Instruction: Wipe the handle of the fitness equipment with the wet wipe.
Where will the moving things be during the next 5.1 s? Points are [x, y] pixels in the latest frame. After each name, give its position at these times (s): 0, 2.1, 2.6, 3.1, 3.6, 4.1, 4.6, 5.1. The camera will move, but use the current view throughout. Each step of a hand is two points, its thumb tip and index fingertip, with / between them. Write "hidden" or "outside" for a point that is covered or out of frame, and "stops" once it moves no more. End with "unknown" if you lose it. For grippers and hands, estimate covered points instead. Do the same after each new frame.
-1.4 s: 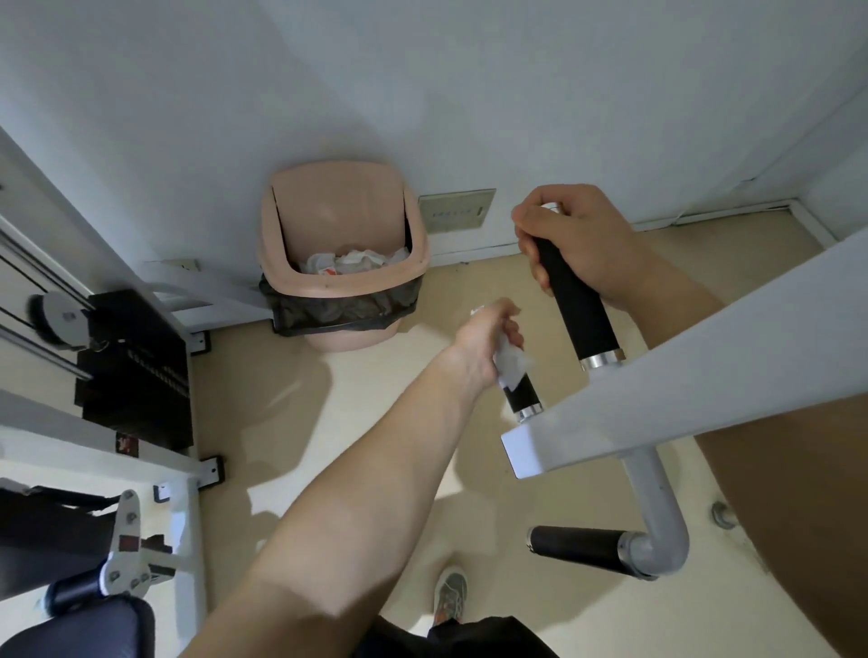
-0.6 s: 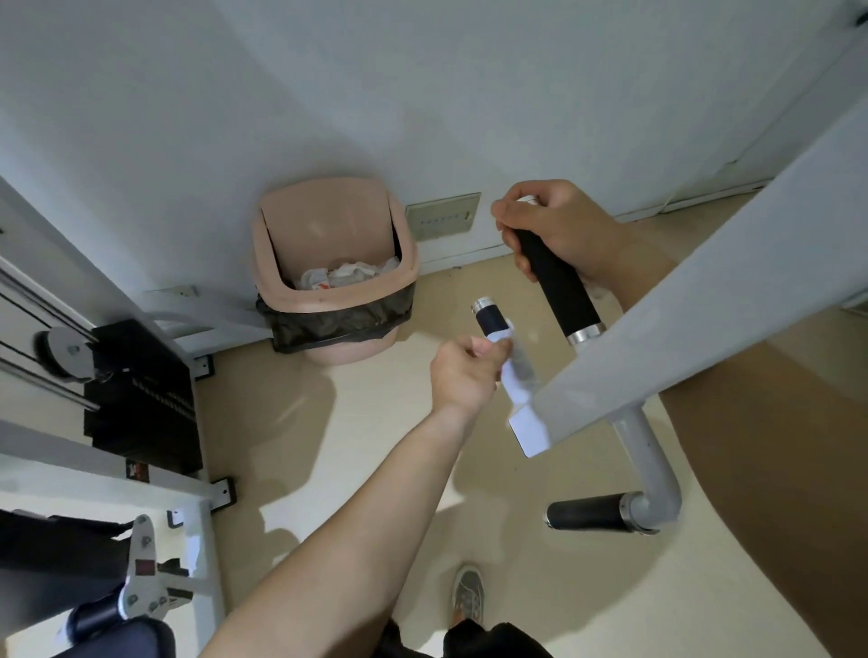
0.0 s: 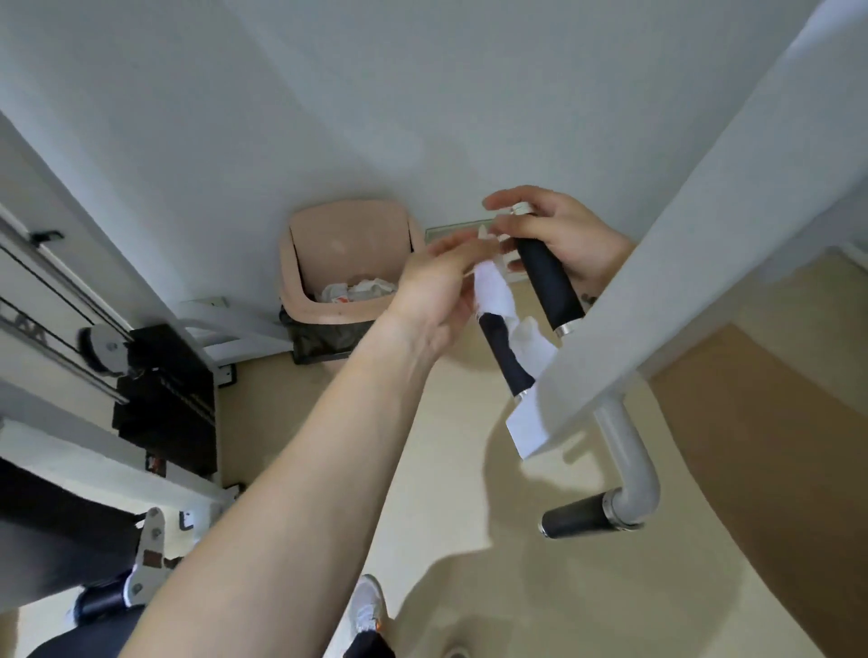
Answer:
white wet wipe: [505, 309] [557, 228] [513, 250] [536, 252] [535, 278] [532, 258] [529, 237] [525, 215]
left hand: [497, 251]/[486, 242] [531, 225]/[533, 238] [498, 219]/[524, 240] [544, 188]/[536, 214] [498, 285]/[529, 265] [523, 264]/[520, 269] [537, 286]/[532, 283] [544, 316]/[540, 294]
right hand: [492, 222]/[484, 212] [558, 202]/[543, 203] [584, 178]/[545, 211] [629, 189]/[603, 211] [657, 267]/[664, 251] [659, 231]/[665, 250] [689, 220]/[676, 232] [686, 216]/[673, 227]

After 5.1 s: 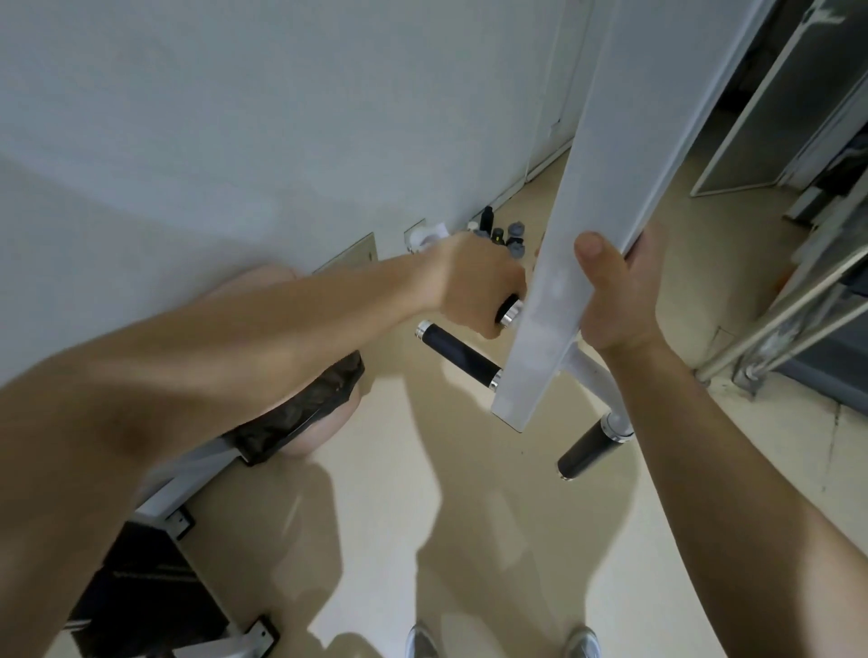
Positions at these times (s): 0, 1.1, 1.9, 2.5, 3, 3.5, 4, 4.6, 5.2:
white wet wipe: [429, 237] [507, 295] [444, 262] [437, 290] [469, 293] [499, 296] hidden hidden hidden
left hand: [485, 310]/[475, 296] [476, 294]/[469, 288] [462, 307]/[449, 292] [456, 339]/[451, 318] [491, 337]/[476, 322] [474, 297]/[470, 281] [505, 296]/[499, 290] [470, 269]/[462, 268] [364, 274]/[364, 269]
right hand: [583, 211]/[562, 210] [593, 199]/[570, 202] [585, 202]/[563, 203] [551, 240]/[551, 227] [555, 233]/[550, 226] [567, 226]/[558, 215] [587, 204]/[563, 213] [573, 223]/[572, 197] [584, 201]/[577, 196]

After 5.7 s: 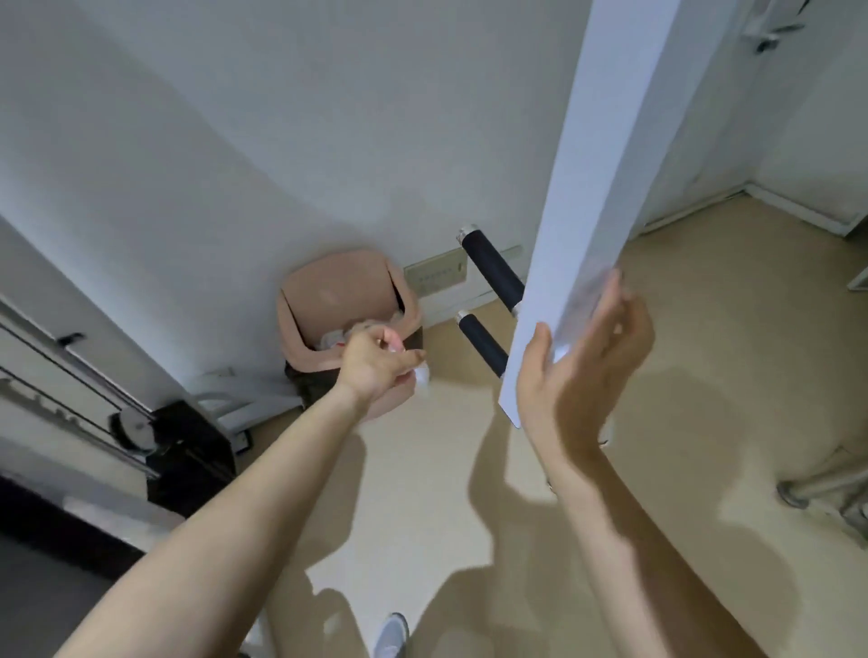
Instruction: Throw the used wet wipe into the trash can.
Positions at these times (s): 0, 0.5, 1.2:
white wet wipe: [419, 370] [344, 442] [287, 365]
left hand: [419, 355]/[395, 353] [343, 447]/[347, 431] [253, 342]/[312, 355]
right hand: [547, 330]/[613, 282] [350, 450]/[331, 447] [286, 378]/[283, 372]

